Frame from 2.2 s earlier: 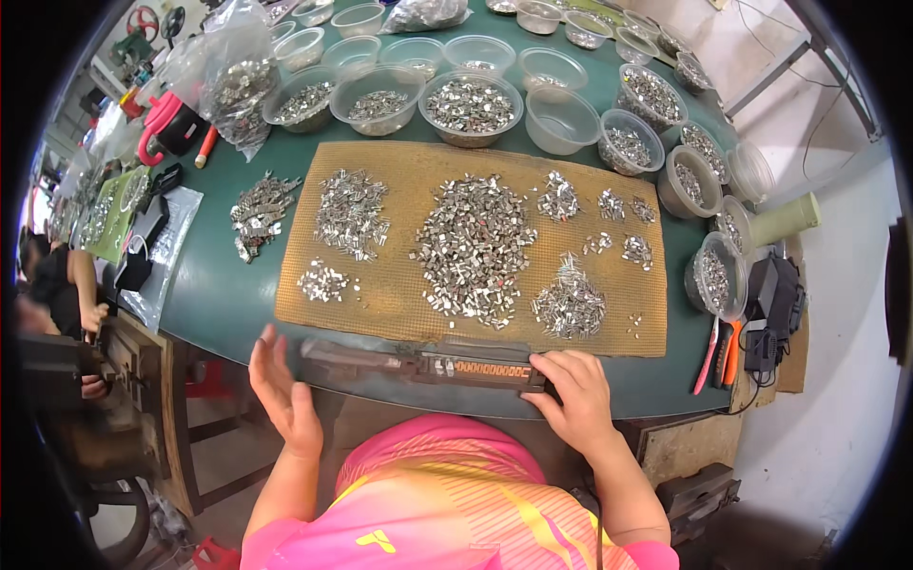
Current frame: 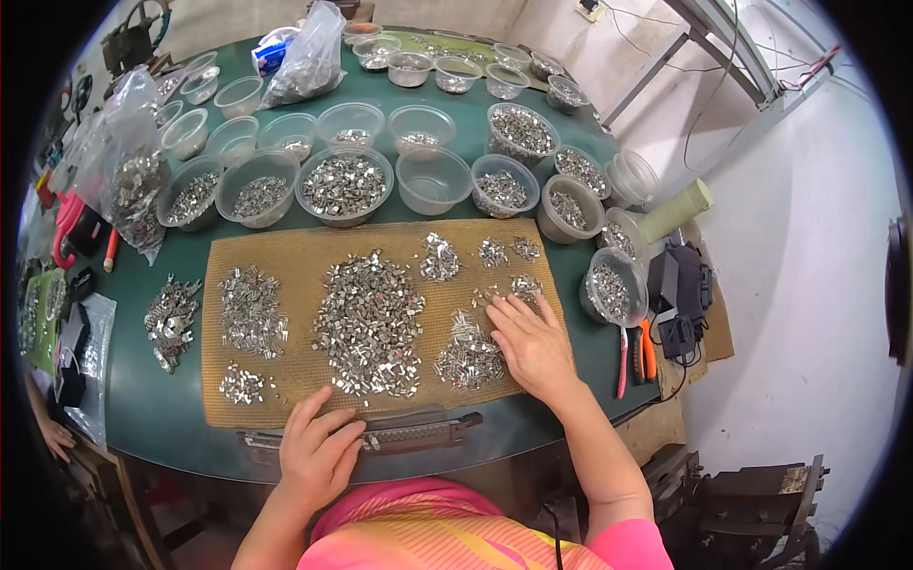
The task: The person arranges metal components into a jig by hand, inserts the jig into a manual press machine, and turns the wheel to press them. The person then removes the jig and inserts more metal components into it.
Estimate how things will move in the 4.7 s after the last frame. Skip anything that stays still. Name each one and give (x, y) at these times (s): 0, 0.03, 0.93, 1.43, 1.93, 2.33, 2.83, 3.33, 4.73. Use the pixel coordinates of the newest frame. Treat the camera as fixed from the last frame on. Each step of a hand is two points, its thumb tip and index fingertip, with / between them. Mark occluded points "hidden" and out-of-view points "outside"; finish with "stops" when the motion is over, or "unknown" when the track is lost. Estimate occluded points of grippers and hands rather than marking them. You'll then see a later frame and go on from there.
left hand: (356, 441)/(359, 424) (356, 442)/(359, 425) (357, 442)/(361, 429) (357, 440)/(361, 427) (358, 440)/(362, 426) (358, 439)/(362, 426) (358, 441)/(362, 427) (358, 439)/(363, 426) (526, 358)/(524, 350)
right hand: (492, 332)/(489, 305) (493, 334)/(490, 307) (526, 323)/(524, 315) (510, 314)/(516, 313) (511, 326)/(515, 321) (509, 328)/(511, 323) (464, 423)/(462, 419) (457, 433)/(457, 426) (547, 369)/(550, 366)

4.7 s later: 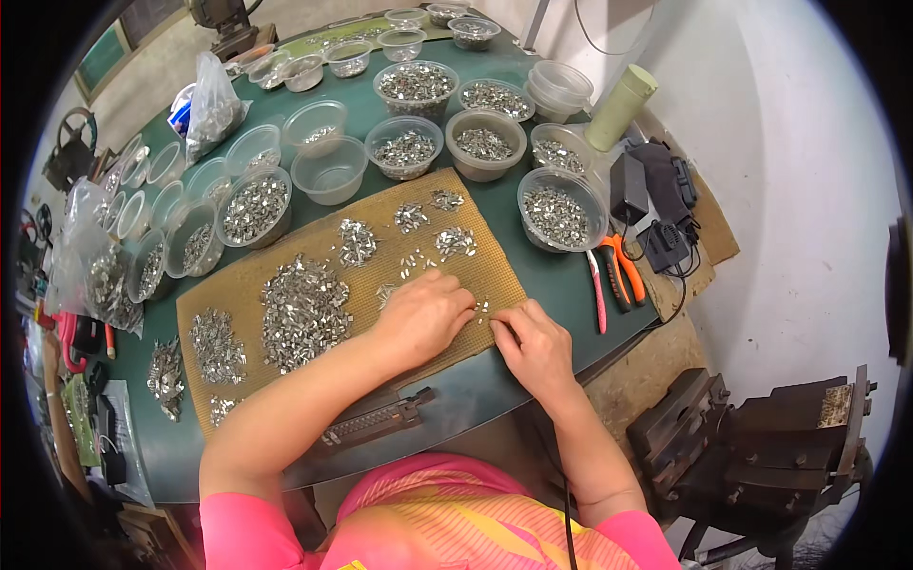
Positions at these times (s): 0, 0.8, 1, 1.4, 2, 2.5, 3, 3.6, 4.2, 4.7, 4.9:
long metal jig: (357, 426) (357, 426) (357, 426) (357, 426) (313, 449) (316, 447) (313, 449) (368, 428) (350, 438) stops
left hand: (468, 318)/(463, 310) (461, 312)/(466, 302) (466, 313)/(465, 304) (418, 337)/(414, 328) (379, 431)/(373, 424) (382, 426)/(377, 415) (385, 428)/(372, 408) (333, 430)/(321, 416) (301, 429)/(291, 421) (232, 432)/(224, 426) (240, 433)/(233, 426)
right hand: (497, 324)/(499, 320) (499, 324)/(501, 322) (500, 325)/(502, 322) (493, 338)/(494, 333) (401, 424)/(390, 414) (460, 358)/(452, 350) (493, 325)/(491, 319) (463, 348)/(464, 344) (393, 426)/(382, 419) (385, 426)/(378, 419) (375, 421)/(365, 413)

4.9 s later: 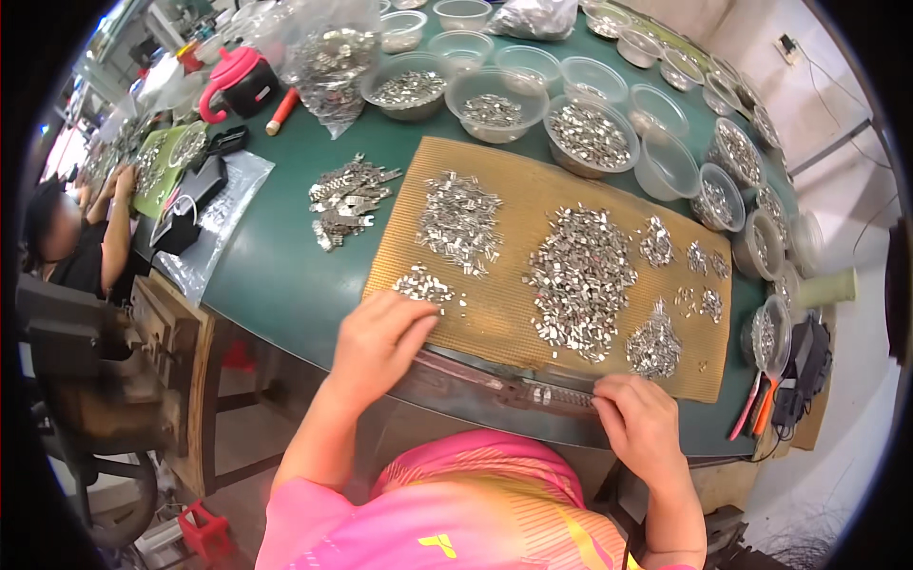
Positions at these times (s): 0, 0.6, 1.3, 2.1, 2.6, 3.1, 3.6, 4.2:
left hand: (428, 320)/(428, 309) (423, 314)/(428, 302) (428, 320)/(433, 314) (430, 328)/(432, 320) (437, 325)/(434, 319) (436, 323)/(434, 316) (435, 322)/(434, 315) (497, 360)/(499, 353)
right hand: (595, 401)/(600, 390) (474, 326)/(478, 323) (593, 399)/(596, 391) (582, 403)/(578, 391) (482, 324)/(474, 313) (473, 318)/(473, 310) (488, 324)/(486, 315) (588, 408)/(591, 402)

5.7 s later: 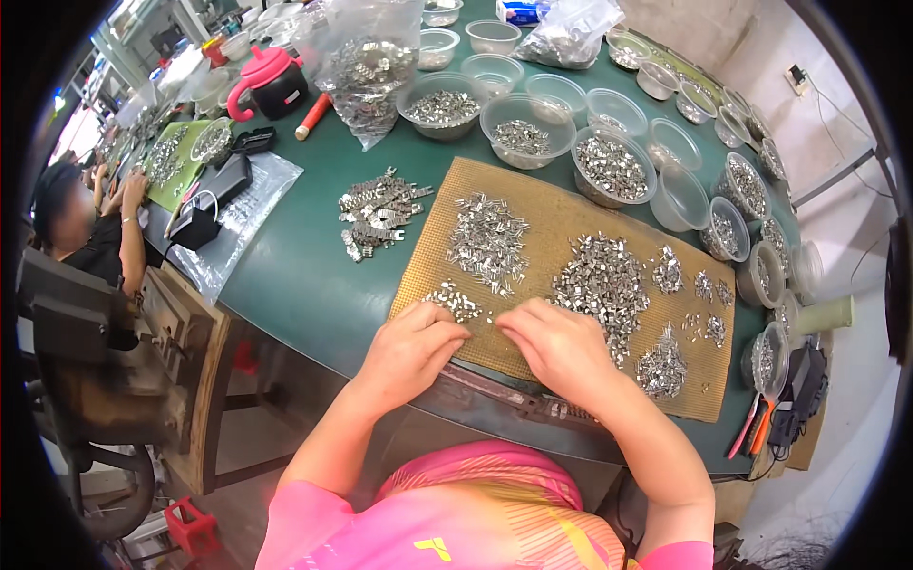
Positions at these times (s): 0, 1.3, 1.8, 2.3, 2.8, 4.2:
left hand: (456, 341)/(464, 331) (451, 338)/(453, 332) (453, 338)/(455, 333) (459, 344)/(458, 338) (457, 342)/(457, 336) (553, 413)/(558, 404)
right hand: (508, 335)/(506, 327) (585, 388)/(591, 382) (590, 422)/(593, 412) (509, 340)/(510, 331) (500, 328)/(501, 322) (588, 424)/(592, 415)

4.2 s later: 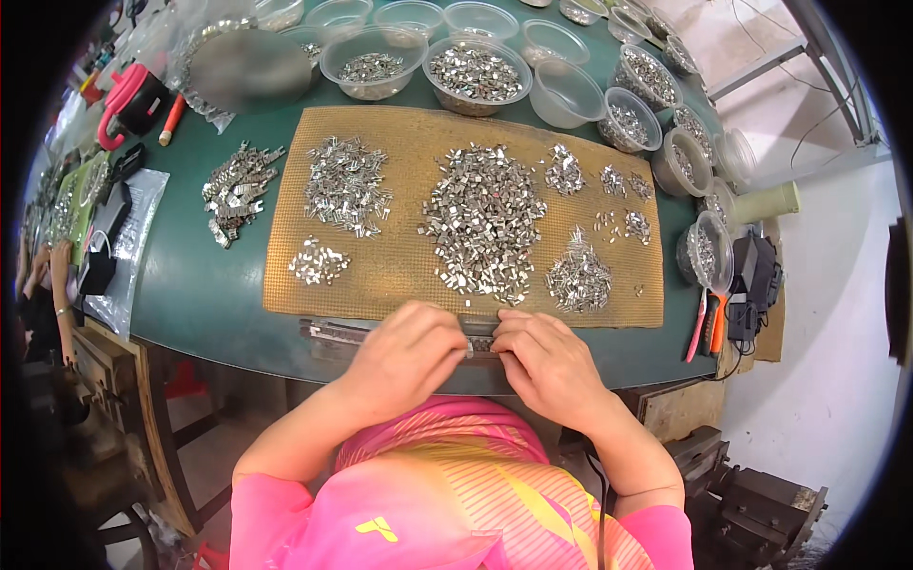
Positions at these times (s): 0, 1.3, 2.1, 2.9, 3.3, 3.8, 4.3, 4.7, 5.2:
long metal jig: (469, 345) (469, 345) (469, 345) (469, 345) (459, 353) (454, 356) (460, 348) (504, 336) (485, 340)
left hand: (457, 352)/(457, 341) (346, 271)/(341, 259) (351, 270)/(350, 264) (468, 356)/(476, 344) (467, 362)/(468, 332) (456, 373)/(454, 331) (454, 376)/(454, 333) (494, 364)/(489, 330) (504, 353)/(508, 313)
right hand: (504, 355)/(504, 346) (771, 549)/(713, 560) (731, 531)/(683, 534) (708, 537)/(673, 529) (694, 528)/(664, 516) (677, 515)/(651, 499) (662, 513)/(642, 494) (653, 516)/(639, 495) (642, 502)/(633, 479)

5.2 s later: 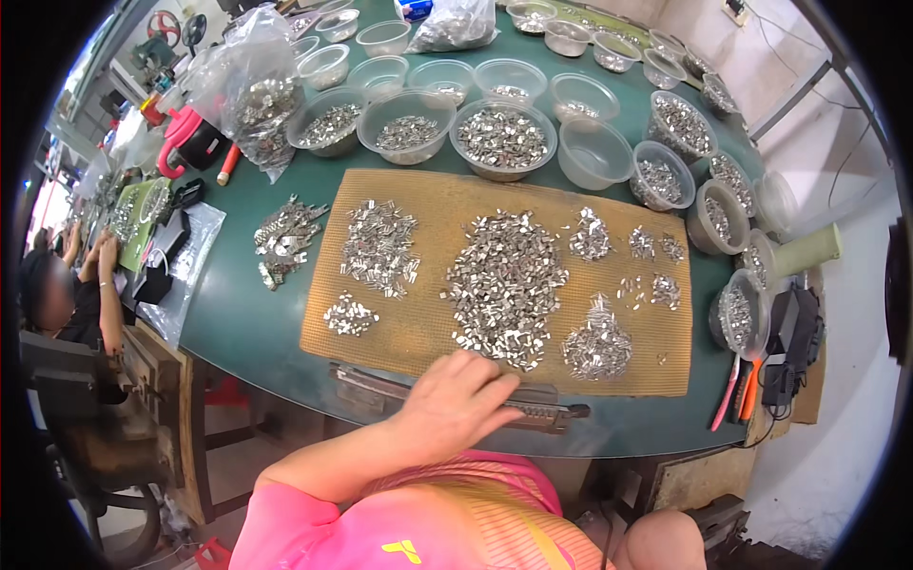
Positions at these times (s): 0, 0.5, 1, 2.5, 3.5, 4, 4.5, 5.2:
left hand: (510, 415)/(513, 380) (493, 412)/(497, 375) (479, 389)/(492, 365) (483, 366)/(481, 354) (487, 396)/(488, 386) (524, 415)/(531, 406) (518, 417)/(527, 411) (504, 373)/(515, 362)
right hand: outside/(609, 552) (586, 479)/(589, 446) (552, 396)/(545, 380) (552, 405)/(555, 388) (551, 421)/(551, 409) (551, 420)/(550, 409) (554, 407)/(552, 396) (538, 372)/(548, 367)

